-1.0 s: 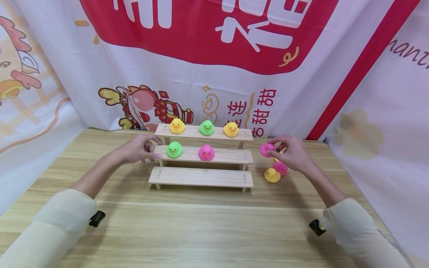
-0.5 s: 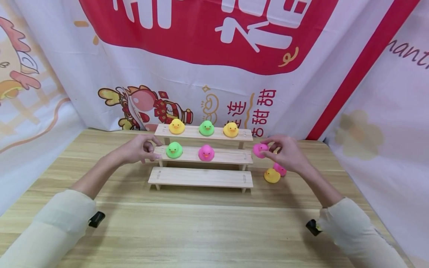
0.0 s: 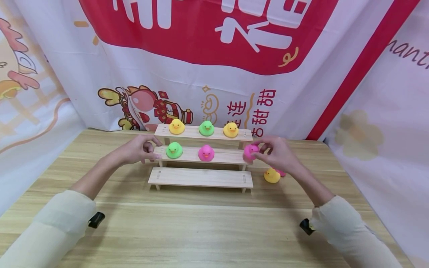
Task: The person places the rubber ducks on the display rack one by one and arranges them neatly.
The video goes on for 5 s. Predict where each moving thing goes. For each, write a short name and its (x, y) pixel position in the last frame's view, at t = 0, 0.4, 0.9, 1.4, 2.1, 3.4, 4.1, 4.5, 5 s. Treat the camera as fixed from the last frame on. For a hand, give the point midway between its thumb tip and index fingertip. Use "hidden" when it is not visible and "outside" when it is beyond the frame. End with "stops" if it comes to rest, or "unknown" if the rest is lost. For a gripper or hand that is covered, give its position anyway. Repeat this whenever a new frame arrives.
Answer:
pink rubber duck: (251, 152) (244, 153) (236, 154) (232, 154) stops
pink rubber duck: (282, 173) (282, 173) (282, 173) (282, 173) (282, 173) (282, 173) (282, 173) (280, 168) (280, 164)
right hand: (248, 151) (240, 151) (232, 152) (227, 153) (227, 153) (266, 156) (277, 162) (276, 168) (277, 164)

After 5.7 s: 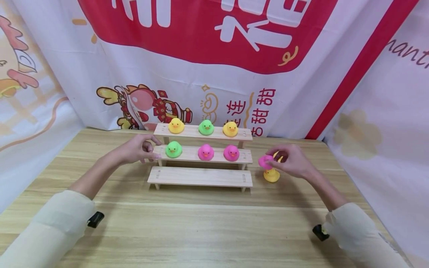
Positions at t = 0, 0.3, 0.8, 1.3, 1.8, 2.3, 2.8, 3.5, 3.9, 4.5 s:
pink rubber duck: (266, 162) (261, 165) (256, 169) (244, 172) (230, 173) (215, 172) (199, 175) (177, 175) (172, 174) (172, 174)
right hand: (263, 159) (258, 163) (252, 166) (240, 169) (226, 171) (213, 172) (195, 174) (172, 175) (166, 173) (166, 173)

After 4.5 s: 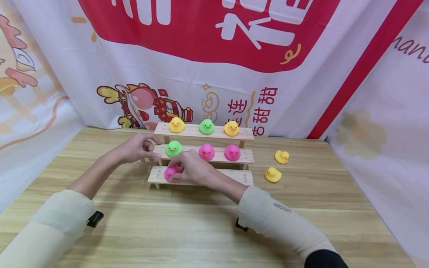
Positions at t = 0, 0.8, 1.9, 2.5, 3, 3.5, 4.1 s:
right hand: (166, 173) (172, 171) (219, 165) (235, 161) (260, 159) (266, 170) (266, 170)

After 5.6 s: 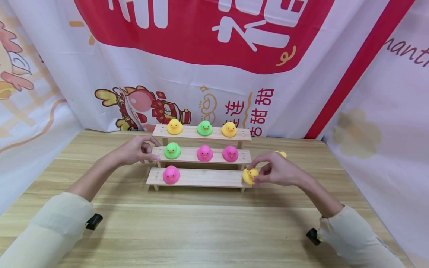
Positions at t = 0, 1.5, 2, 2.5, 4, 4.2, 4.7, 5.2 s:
yellow rubber duck: (251, 176) (222, 177) (211, 177) (206, 177) stops
right hand: (247, 175) (217, 176) (207, 177) (200, 177) (200, 177) (200, 177) (203, 176) (217, 172)

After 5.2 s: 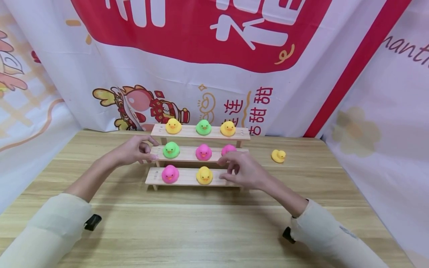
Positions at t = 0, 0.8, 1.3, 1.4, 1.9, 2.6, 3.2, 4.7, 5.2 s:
yellow rubber duck: (278, 156) (278, 156) (278, 156) (278, 156) (278, 156) (278, 156) (278, 157) (272, 157) (261, 158)
right hand: (215, 171) (249, 158) (263, 153) (266, 153) (272, 151) (278, 155) (276, 157) (268, 156) (258, 157)

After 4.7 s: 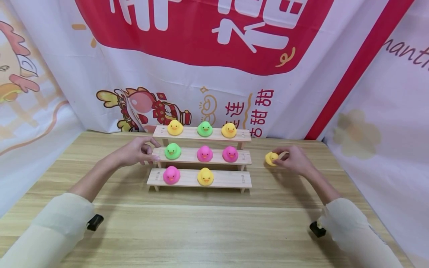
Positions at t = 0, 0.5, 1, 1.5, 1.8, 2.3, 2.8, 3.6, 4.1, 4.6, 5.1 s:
yellow rubber duck: (272, 159) (262, 159) (258, 161) (259, 159) (256, 158) (246, 165) (237, 173) (232, 177) stops
right hand: (269, 158) (259, 159) (254, 160) (256, 159) (254, 158) (244, 165) (234, 173) (229, 178) stops

